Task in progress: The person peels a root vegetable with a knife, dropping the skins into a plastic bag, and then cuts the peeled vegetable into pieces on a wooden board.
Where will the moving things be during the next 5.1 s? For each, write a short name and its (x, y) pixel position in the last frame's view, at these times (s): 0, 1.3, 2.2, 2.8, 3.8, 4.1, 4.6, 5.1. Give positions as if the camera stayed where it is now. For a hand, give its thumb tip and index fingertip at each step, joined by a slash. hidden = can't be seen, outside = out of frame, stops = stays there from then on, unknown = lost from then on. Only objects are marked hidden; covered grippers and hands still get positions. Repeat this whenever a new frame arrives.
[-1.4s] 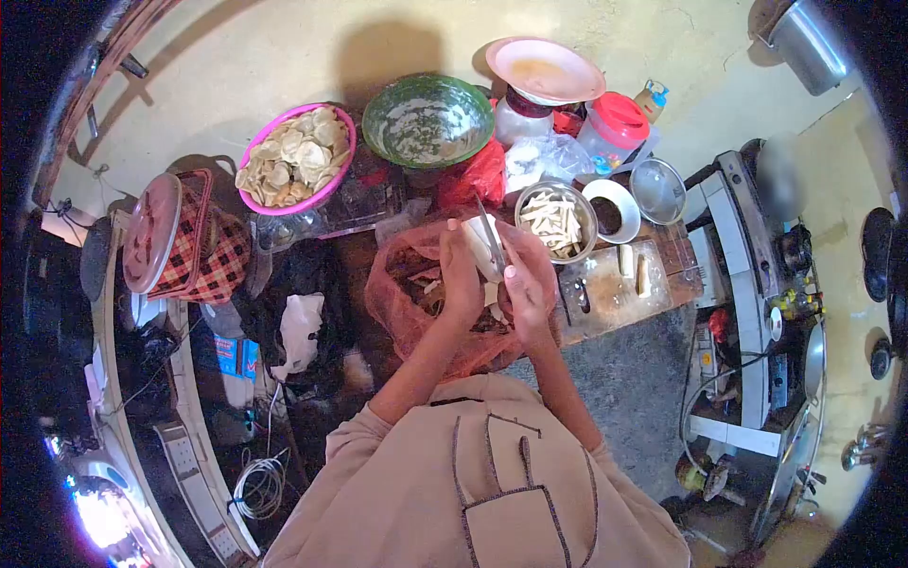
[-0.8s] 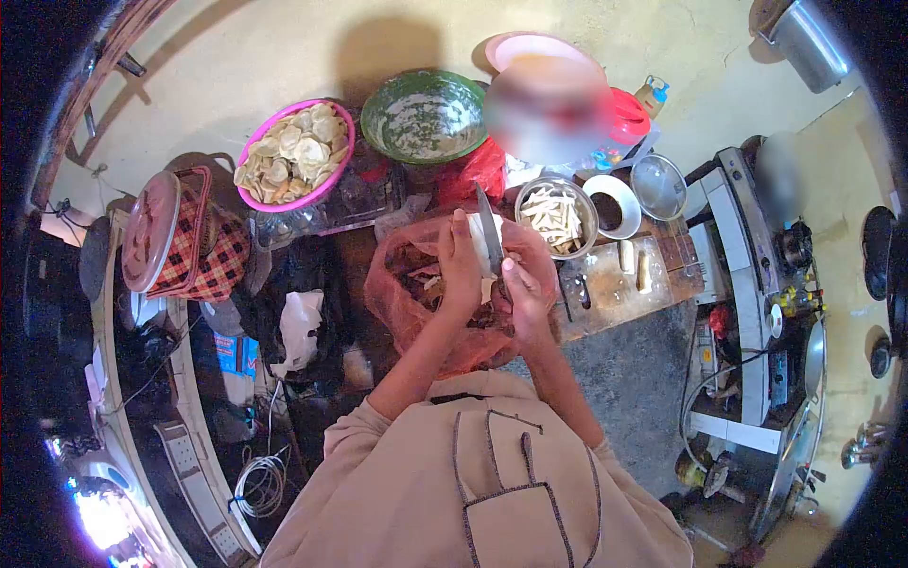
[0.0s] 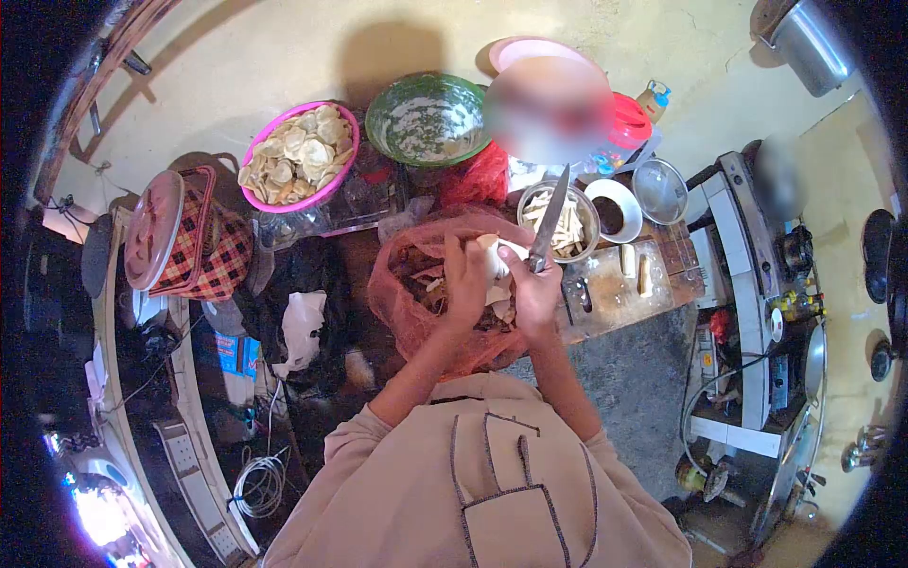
kitchen knife: (546, 230) (486, 253) (501, 253) (507, 256) (526, 240) (515, 249) (485, 251) (492, 247)
cassava root piece: (491, 257) (451, 257) (462, 258) (465, 260) (482, 259) stops
left hand: (478, 243)/(479, 244) (428, 233)/(460, 240) (454, 246)/(461, 234) (457, 254)/(459, 245) (482, 260)/(478, 248) (476, 257)/(477, 249) (469, 257)/(474, 251) (466, 255)/(471, 252)
right hand: (501, 252)/(512, 239) (480, 277)/(486, 253) (477, 282)/(485, 264) (486, 273)/(488, 273) (496, 254)/(494, 261) (498, 256)/(492, 253) (502, 275)/(487, 256) (505, 270)/(483, 266)

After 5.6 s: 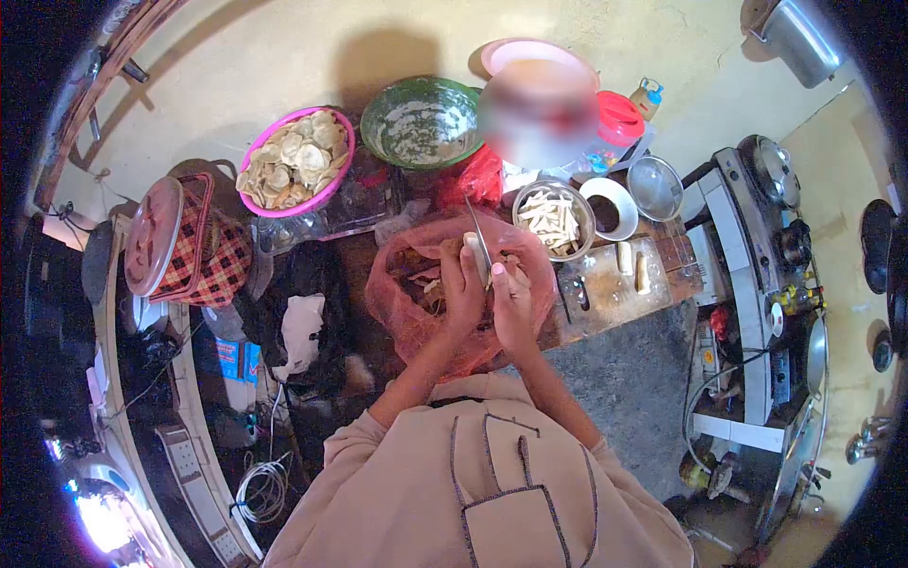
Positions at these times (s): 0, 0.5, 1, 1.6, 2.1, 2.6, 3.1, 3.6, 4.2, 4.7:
kitchen knife: (484, 250) (483, 253) (481, 250) (465, 250) (475, 259) (474, 262) (473, 267) (499, 256) (510, 262) (526, 256)
cassava root piece: (475, 256) (473, 254) (469, 253) (455, 251) (458, 255) (460, 255) (460, 254) (464, 258) (465, 267) (472, 271)
left hand: (464, 248)/(470, 245) (463, 244)/(467, 242) (459, 244)/(470, 243) (442, 241)/(453, 236) (444, 239)/(464, 241) (442, 241)/(455, 237) (441, 240)/(454, 237) (445, 240)/(465, 240) (470, 254)/(474, 253) (464, 257)/(472, 252)
right hand: (497, 267)/(484, 257) (499, 273)/(483, 266) (496, 271)/(484, 265) (480, 274)/(475, 269) (492, 283)/(475, 291) (489, 292)/(480, 295) (483, 291)/(481, 282) (487, 280)/(483, 273) (486, 270)/(494, 264) (487, 268)/(488, 269)

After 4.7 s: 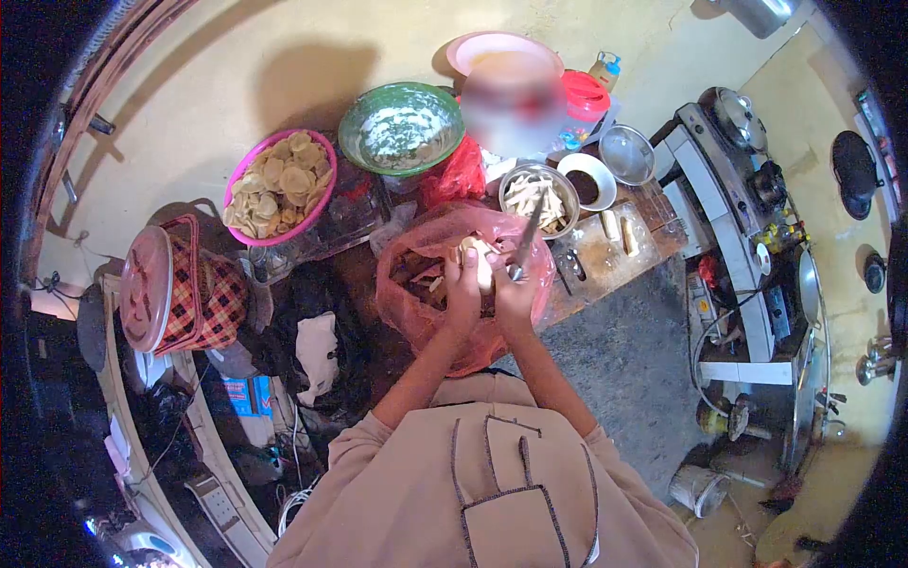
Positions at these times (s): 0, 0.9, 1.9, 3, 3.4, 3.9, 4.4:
kitchen knife: (526, 239) (494, 238) (516, 237) (493, 229) (517, 231) (519, 232) (539, 235)
cassava root piece: (480, 261) (482, 252) (477, 258) (462, 263) (469, 267) (472, 269) (448, 256)
left hand: (471, 249)/(476, 243) (467, 245)/(481, 240) (476, 241)/(485, 241) (442, 249)/(447, 240) (455, 251)/(463, 244) (463, 249)/(474, 245) (434, 238)/(460, 251)
right hand: (493, 256)/(493, 257) (488, 259)/(498, 251) (491, 256)/(494, 257) (466, 262)/(471, 247) (481, 257)/(485, 248) (480, 256)/(483, 247) (498, 249)/(504, 239)

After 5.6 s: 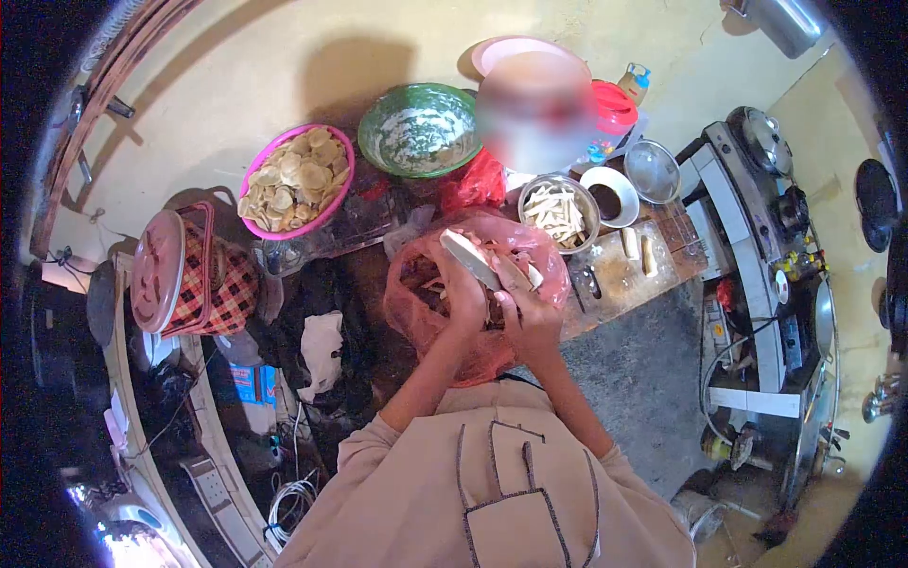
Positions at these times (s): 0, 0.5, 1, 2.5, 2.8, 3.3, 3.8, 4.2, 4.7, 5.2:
kitchen knife: (482, 273) (483, 250) (485, 255) (484, 277) (480, 276) (465, 281) (462, 291) (463, 291) (500, 239) (461, 295)
cassava root piece: (464, 251) (462, 239) (467, 236) (476, 251) (478, 253) (469, 258) (469, 262) (470, 262) (472, 276) (469, 263)
left hand: (439, 241)/(461, 236) (442, 227)/(461, 226) (429, 235)/(464, 222) (463, 231)/(481, 237) (472, 235)/(485, 242) (456, 237)/(477, 244) (457, 243)/(487, 249) (457, 242)/(478, 250) (463, 245)/(491, 256) (468, 250)/(484, 250)
right hand: (501, 294)/(501, 269) (507, 275)/(499, 259) (505, 269)/(499, 243) (512, 290)/(504, 262) (512, 290)/(507, 274) (495, 297)/(484, 268) (491, 310)/(481, 282) (496, 310)/(487, 292) (524, 259)/(520, 245) (485, 308)/(490, 258)

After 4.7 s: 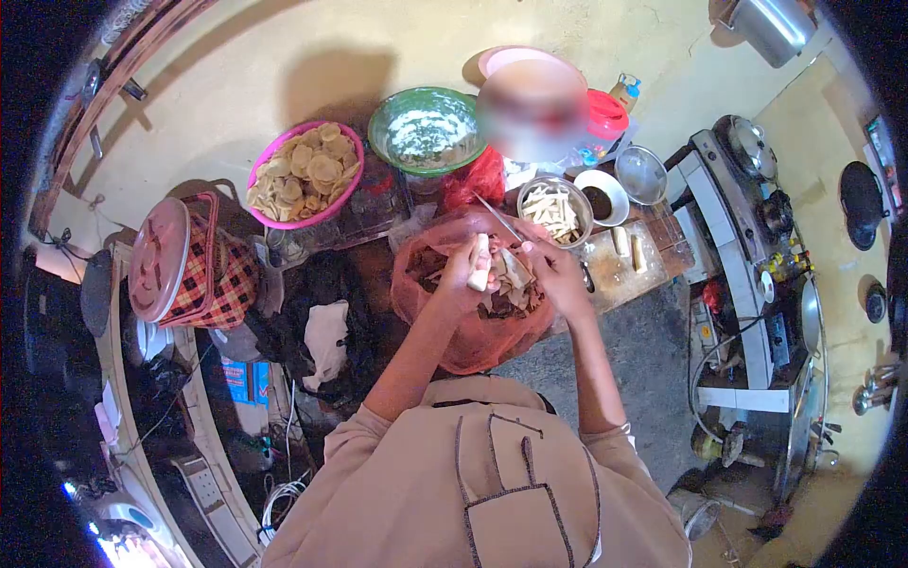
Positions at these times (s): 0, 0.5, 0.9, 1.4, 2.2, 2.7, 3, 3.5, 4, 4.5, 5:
kitchen knife: (508, 227) (475, 275) (480, 273) (477, 276) (472, 259) (468, 272) (468, 274) (516, 251) (471, 261) stops
cassava root piece: (480, 263) (478, 250) (482, 248) (476, 246) (477, 250) (471, 246) (472, 246) (470, 256) (473, 250) (479, 252) (475, 259)
left hand: (471, 234)/(497, 244) (478, 237)/(491, 239) (470, 225)/(489, 232) (459, 221)/(482, 228) (466, 224)/(490, 230) (455, 223)/(483, 229) (458, 223)/(487, 230) (459, 231)/(486, 236) (460, 225)/(489, 226) (466, 225)/(491, 222) (461, 226)/(491, 231)
right hand: (531, 244)/(526, 233) (497, 287)/(502, 241) (500, 289)/(507, 239) (498, 291)/(506, 240) (498, 279)/(494, 251) (489, 287)/(492, 251) (492, 290)/(487, 253) (515, 266)/(510, 240) (488, 281)/(491, 239) (494, 274)/(494, 240) (497, 278)/(501, 243)

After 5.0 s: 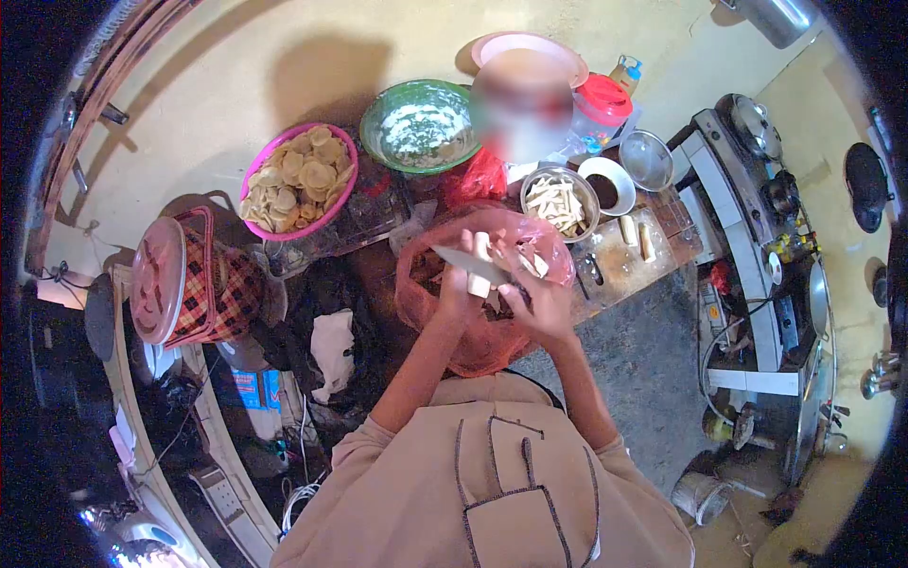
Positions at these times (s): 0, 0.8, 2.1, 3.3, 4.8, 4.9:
kitchen knife: (482, 268) (480, 256) (504, 239) (482, 273) (575, 261) (596, 266)
cassava root piece: (480, 264) (482, 268) (468, 271) (468, 275) (527, 233) (549, 226)
left hand: (463, 231)/(495, 232) (475, 238)/(499, 246) (461, 247)/(492, 243) (464, 260)/(491, 238) (541, 229)/(536, 211) (565, 223)/(557, 204)
right hand: (504, 286)/(507, 249) (501, 274)/(505, 239) (524, 263)/(524, 234) (499, 291)/(508, 244) (579, 281)/(586, 263) (597, 283)/(602, 268)

